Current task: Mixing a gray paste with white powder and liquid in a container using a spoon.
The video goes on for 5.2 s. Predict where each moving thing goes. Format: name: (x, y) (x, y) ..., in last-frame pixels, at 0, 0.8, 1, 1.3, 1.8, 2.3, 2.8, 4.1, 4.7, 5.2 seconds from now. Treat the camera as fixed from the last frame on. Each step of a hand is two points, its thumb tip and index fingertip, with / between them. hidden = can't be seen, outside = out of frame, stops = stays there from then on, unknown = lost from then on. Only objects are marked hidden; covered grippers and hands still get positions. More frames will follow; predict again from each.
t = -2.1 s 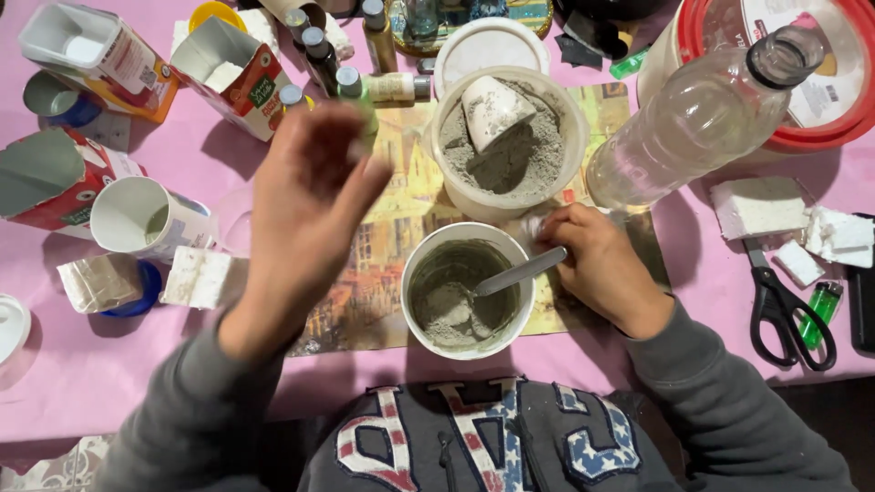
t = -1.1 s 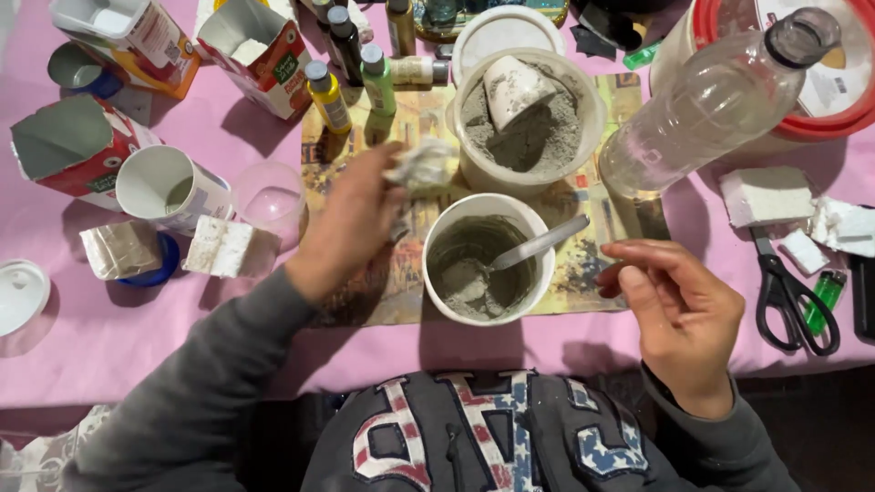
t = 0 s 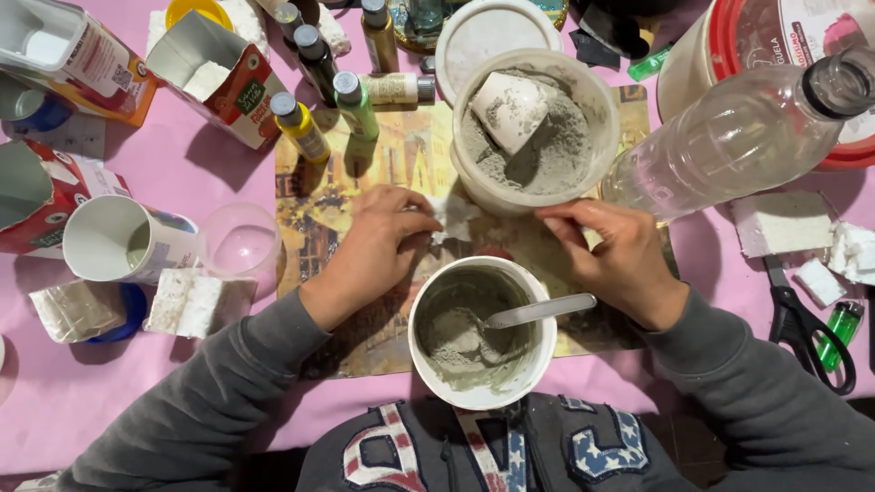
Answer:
crumpled white tissue: (446, 219) (426, 256) (396, 266) (390, 258) stops
small tub of gray powder: (533, 134) (520, 134) (520, 134) (521, 131) (505, 154) (498, 156) (495, 149) stops
small white scoop cup: (509, 112) (509, 112) (509, 112) (497, 111) (491, 125) (494, 160) (501, 164) (504, 158) hidden hidden
round white lid: (495, 38) (495, 38) (495, 38) (495, 38) (495, 38) (495, 38) (495, 38) hidden (493, 137) (494, 136)
stained white foam block: (195, 303) (183, 310) stops
left hand: (427, 242)/(440, 226) (381, 297)/(404, 273) (379, 280)/(373, 261) (432, 150)/(446, 142) (424, 122)/(436, 130) (432, 121)/(437, 131) (413, 113)/(430, 132) (411, 111)/(430, 130) (438, 124)/(436, 121) (435, 122)/(437, 129)
right hand: (553, 227)/(543, 211) (579, 223)/(578, 215) (605, 196)/(609, 168) (606, 156)/(595, 121) (582, 175)/(585, 160) (498, 156)/(486, 117) (514, 155)/(504, 131) unknown

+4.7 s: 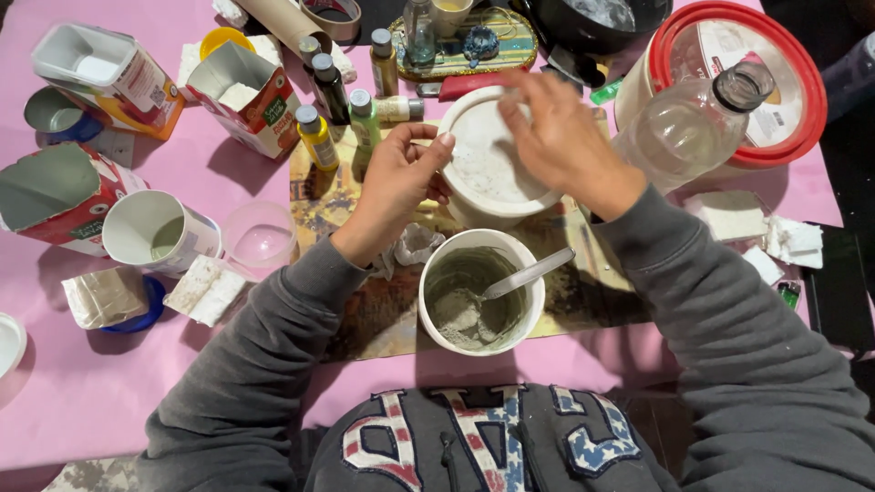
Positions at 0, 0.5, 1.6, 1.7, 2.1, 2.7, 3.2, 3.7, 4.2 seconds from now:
white mixing cup with gray paste: (480, 291) (480, 291) (480, 291) (480, 291) (471, 293) (460, 292) (459, 282) stops
metal spoon: (513, 282) (513, 282) (513, 282) (513, 282) (504, 283) (497, 269) stops
small tub of gray powder: (499, 164) (499, 160) (500, 113) stops
round white lid: (498, 150) (500, 148) (503, 92) stops
clear plastic water bottle: (684, 137) (684, 137) (680, 149) (681, 148) (703, 209) (612, 308) (605, 307) (601, 302) (596, 291)
left hand: (448, 138)/(443, 136) (446, 136)/(445, 143) (444, 95)/(452, 119) (433, 108)/(434, 131) (444, 385)/(441, 229) (479, 363)/(419, 246) (471, 352)/(415, 245) (465, 349)/(414, 242) (462, 355)/(416, 243)
right hand: (510, 108)/(513, 83) (532, 109)/(517, 85) (623, 174)/(739, 129) (628, 176)/(738, 132) (667, 244)/(773, 172) (597, 374)/(633, 245) (596, 373)/(614, 249) (608, 371)/(611, 236) (606, 349)/(614, 227)

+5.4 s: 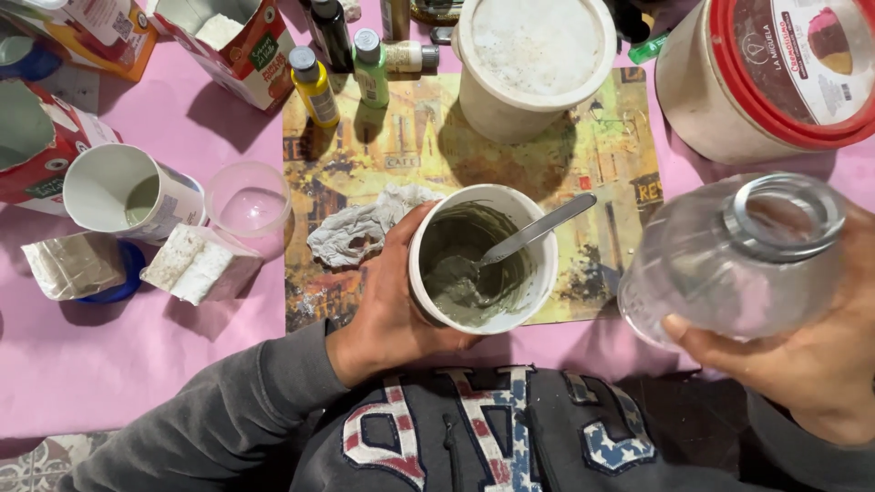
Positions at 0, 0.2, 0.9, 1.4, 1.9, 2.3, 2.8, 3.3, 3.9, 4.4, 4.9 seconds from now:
white mixing cup with gray paste: (483, 260) (486, 281) (474, 268) (456, 255) (445, 240) (443, 242) (447, 245) (443, 235) (447, 241) (421, 234) (427, 209)
metal spoon: (522, 238) (534, 269) (510, 240) (497, 230) (486, 212) (484, 210) (489, 213) (482, 207) (487, 212) (461, 200) (452, 172)
clear plastic water bottle: (731, 260) (764, 255) (838, 252) (852, 227) (751, 149) (731, 116) (742, 51) (707, 56) stops
large tub of white powder: (768, 75) (768, 75) (768, 75) (768, 75) (768, 75) (768, 75) (768, 75) (768, 75) (820, 64) (785, 176) (752, 282)
large red lid with label: (801, 57) (801, 57) (801, 57) (801, 57) (801, 57) (801, 57) (801, 57) (801, 57) (851, 44) (829, 160) (805, 287)
left hand: (482, 329)/(430, 201) (481, 345)/(436, 214) (470, 344)/(437, 207) (443, 317)/(446, 212) (455, 317)/(404, 186) (452, 319)/(403, 191) (455, 317)/(406, 190) (453, 310)/(404, 186) (458, 312)/(413, 188) (436, 316)/(380, 187) (443, 328)/(332, 229)
right hand: (664, 332)/(722, 204) (697, 296)/(774, 219) (793, 271)/(847, 224) (790, 242)/(852, 203) (654, 199)/(756, 106) (627, 178)/(747, 80) (651, 104)/(774, 8) unknown

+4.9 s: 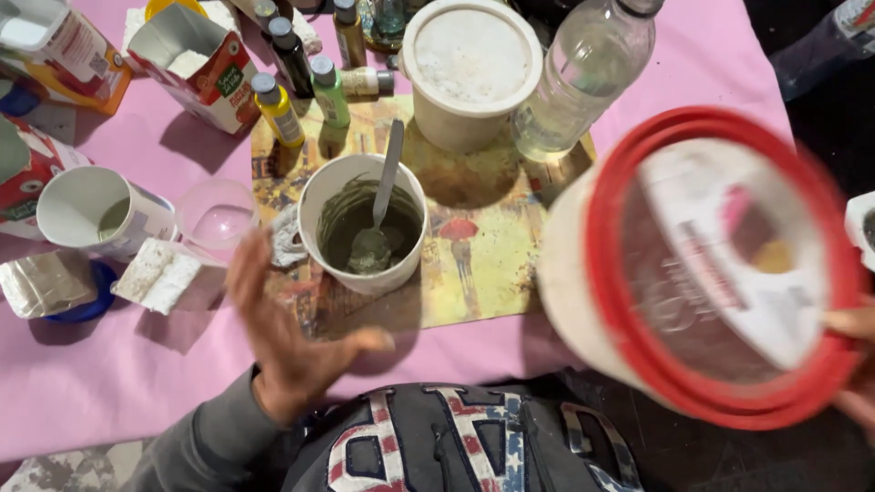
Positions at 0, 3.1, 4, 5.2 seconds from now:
white mixing cup with gray paste: (364, 221) (348, 257) (374, 318) (381, 299)
metal spoon: (386, 184) (375, 218) (432, 304) (447, 309)
large tub of white powder: (684, 267) (528, 257) stops
large red lid with label: (722, 267) (741, 35) (615, 126) (615, 126)
left hand: (392, 336)/(268, 247) (370, 316)/(281, 217) (389, 325)/(273, 288) (385, 319)/(299, 271)
right hand: (835, 306)/(786, 280) (795, 104)/(798, 97) (468, 327)/(456, 250) (499, 338)/(459, 308)

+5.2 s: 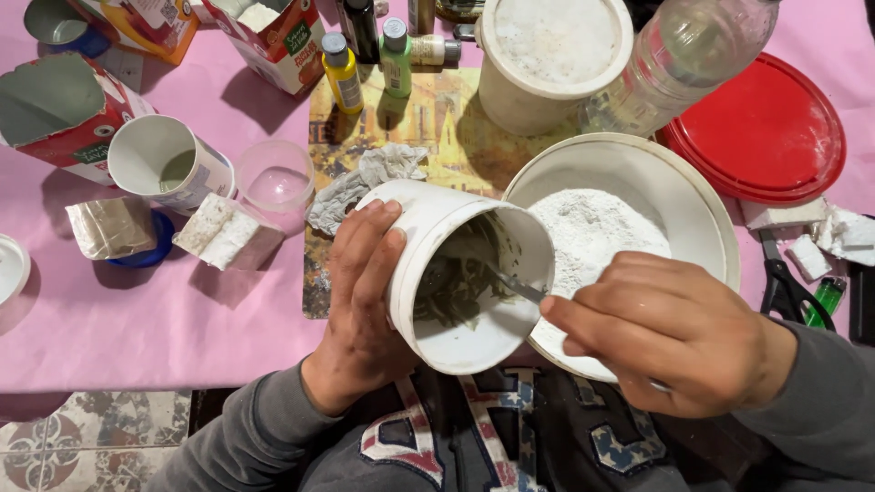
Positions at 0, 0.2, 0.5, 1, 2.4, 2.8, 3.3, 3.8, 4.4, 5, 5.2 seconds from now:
white mixing cup with gray paste: (459, 277) (459, 277) (465, 280) (465, 275) (464, 267) (465, 268) (453, 258) (436, 234) (445, 235) (447, 231) (452, 233)
metal spoon: (536, 295) (533, 299) (537, 295) (560, 271) (542, 284) (571, 225) (633, 264) (695, 279) (664, 304) (697, 278) (708, 276)
left hand: (455, 299)/(395, 238) (459, 305)/(398, 234) (465, 321)/(410, 231) (471, 331)/(412, 225) (467, 314)/(419, 223) (463, 304)/(426, 225) (453, 291)/(401, 213) (452, 278)/(369, 200) (459, 277)/(378, 198) (461, 276)/(382, 192) (465, 272)/(387, 191)
right hand: (582, 332)/(554, 296) (579, 346)/(555, 311) (574, 343)/(551, 304) (641, 285)/(623, 268) (572, 314)/(564, 275) (598, 192)/(579, 208) (821, 305)/(774, 262) (757, 301)/(740, 291) (718, 298)/(691, 298) (776, 265)/(739, 269) (792, 260)/(753, 264)

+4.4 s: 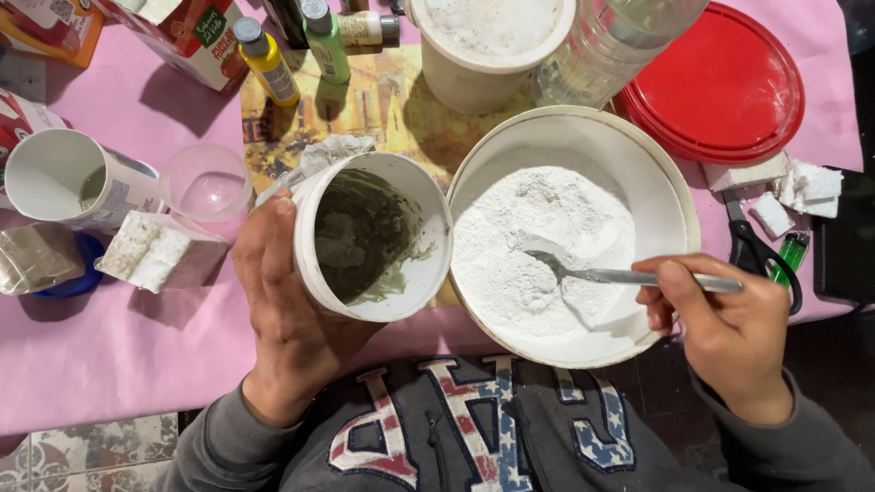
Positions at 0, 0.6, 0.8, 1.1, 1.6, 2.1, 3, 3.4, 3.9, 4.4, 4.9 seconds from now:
white mixing cup with gray paste: (372, 236) (371, 233) (376, 235) (377, 234) (378, 231) (379, 236) (378, 236) (388, 245) (394, 253) (378, 238) (374, 228)
metal spoon: (615, 276) (648, 245) (658, 242) (662, 210) (615, 267) (580, 252) (678, 210) (658, 179) (471, 264) (672, 181) (591, 253)
left hand: (400, 276)/(282, 208) (400, 275)/(282, 203) (402, 271)/(283, 202) (406, 277)/(286, 199) (407, 274)/(289, 197) (411, 277)/(289, 202) (405, 273)/(286, 199) (410, 280)/(294, 206) (417, 297)/(301, 212) (417, 285)/(282, 203) (407, 267)/(273, 195)
right hand: (666, 265)/(642, 267) (722, 225)/(688, 232) (736, 218)/(701, 225) (728, 197)/(700, 202) (657, 251)/(634, 253) (624, 221)/(602, 231) (766, 168)/(727, 185) (758, 121)/(715, 150) (538, 288)/(506, 265) (807, 154)/(760, 187) (620, 247)/(601, 243)

